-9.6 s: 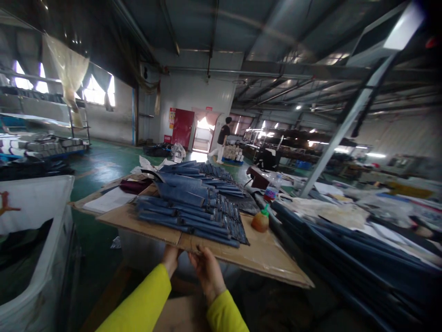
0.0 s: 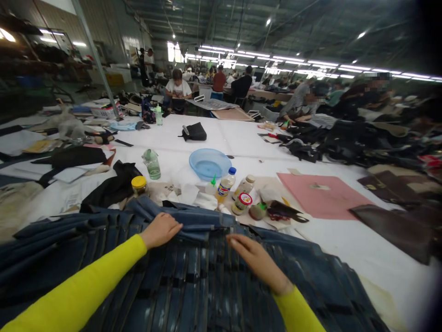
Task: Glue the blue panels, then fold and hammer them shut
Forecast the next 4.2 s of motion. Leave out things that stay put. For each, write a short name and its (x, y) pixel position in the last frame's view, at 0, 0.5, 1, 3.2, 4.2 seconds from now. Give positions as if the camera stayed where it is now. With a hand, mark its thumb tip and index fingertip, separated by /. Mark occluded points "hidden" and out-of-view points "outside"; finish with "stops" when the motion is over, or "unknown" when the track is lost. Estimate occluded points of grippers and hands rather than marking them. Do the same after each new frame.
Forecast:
bunch of folded blue panels: (185, 223) (180, 228) (197, 243) (161, 249) (149, 253)
left hand: (182, 226)/(179, 232) (177, 234)/(180, 233) (187, 227)/(181, 230) (152, 221)/(147, 224) (140, 244)/(136, 251)
right hand: (232, 241)/(226, 238) (191, 208)/(198, 213) (181, 268)/(183, 250) (155, 228)/(158, 234) (162, 236)/(159, 228)

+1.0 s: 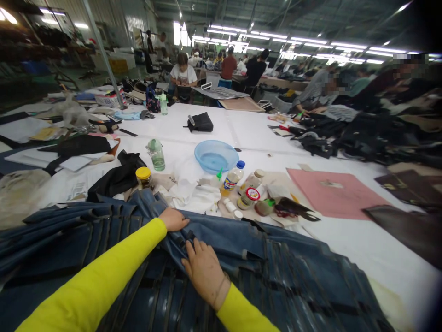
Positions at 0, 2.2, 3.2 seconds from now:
bunch of folded blue panels: (200, 236) (165, 240) (152, 244)
left hand: (190, 220)/(184, 223) (156, 213)/(151, 216) (143, 236)/(140, 242)
right hand: (184, 261)/(186, 243) (159, 220)/(161, 225) (165, 228)/(162, 219)

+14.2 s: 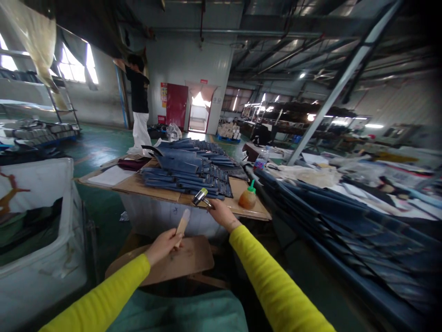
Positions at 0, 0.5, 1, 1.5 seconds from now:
hammer with black grip: (208, 203) (187, 196) (193, 183) (170, 200)
left hand: (187, 233)/(185, 237) (179, 237)/(177, 245) (176, 227)/(180, 225) (167, 230)/(170, 226)
right hand: (207, 209)/(204, 206) (191, 199)/(188, 197) (195, 174)/(193, 172) (186, 193)/(182, 197)

